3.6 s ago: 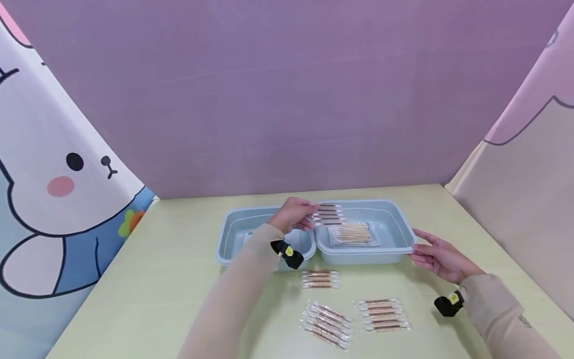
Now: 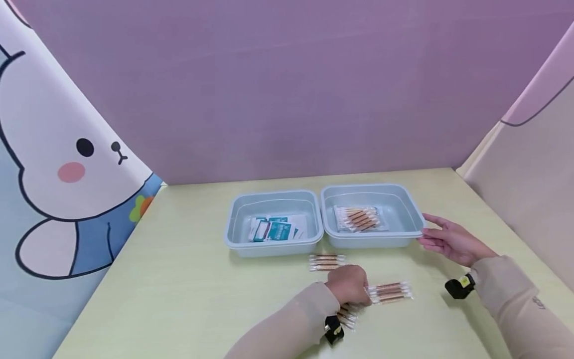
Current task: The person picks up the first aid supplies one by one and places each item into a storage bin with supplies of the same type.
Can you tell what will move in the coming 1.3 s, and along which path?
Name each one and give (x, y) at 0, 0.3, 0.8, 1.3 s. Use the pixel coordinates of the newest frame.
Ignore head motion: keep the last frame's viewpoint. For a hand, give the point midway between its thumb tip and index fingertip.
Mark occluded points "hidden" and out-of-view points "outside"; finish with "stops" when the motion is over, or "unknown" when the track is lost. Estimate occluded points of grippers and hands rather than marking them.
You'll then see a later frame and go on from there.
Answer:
wrapped strip of brown cotton swabs: (389, 292) (392, 292) (391, 282) (395, 244)
left hand: (361, 299) (362, 297) (368, 285) (371, 253)

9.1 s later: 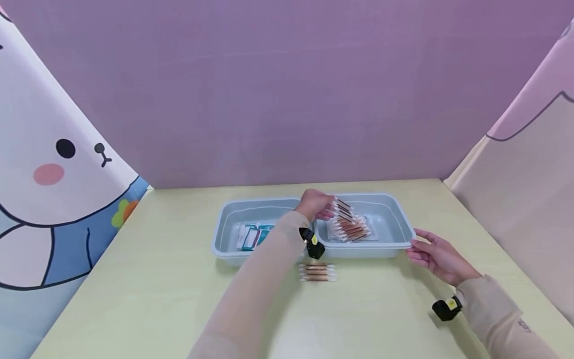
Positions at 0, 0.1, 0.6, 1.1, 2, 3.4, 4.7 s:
wrapped strip of brown cotton swabs: (343, 210) (344, 211) (348, 224) stops
small wrapped strip of brown cotton swabs: (317, 272) (317, 272) (317, 272) (317, 272) (317, 272) (319, 286) (320, 290)
left hand: (332, 199) (332, 200) (334, 209) (332, 238) (324, 278) (303, 288) (304, 293)

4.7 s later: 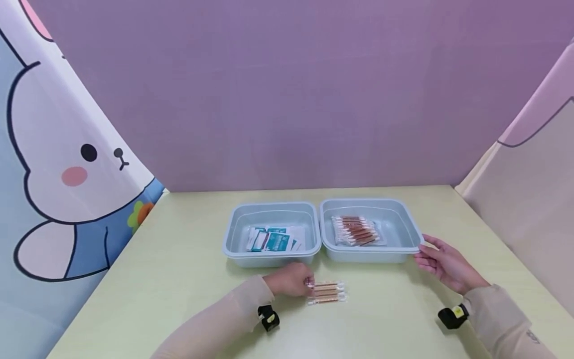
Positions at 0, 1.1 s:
small wrapped strip of brown cotton swabs: (326, 292) (363, 238)
left hand: (311, 295) (350, 239)

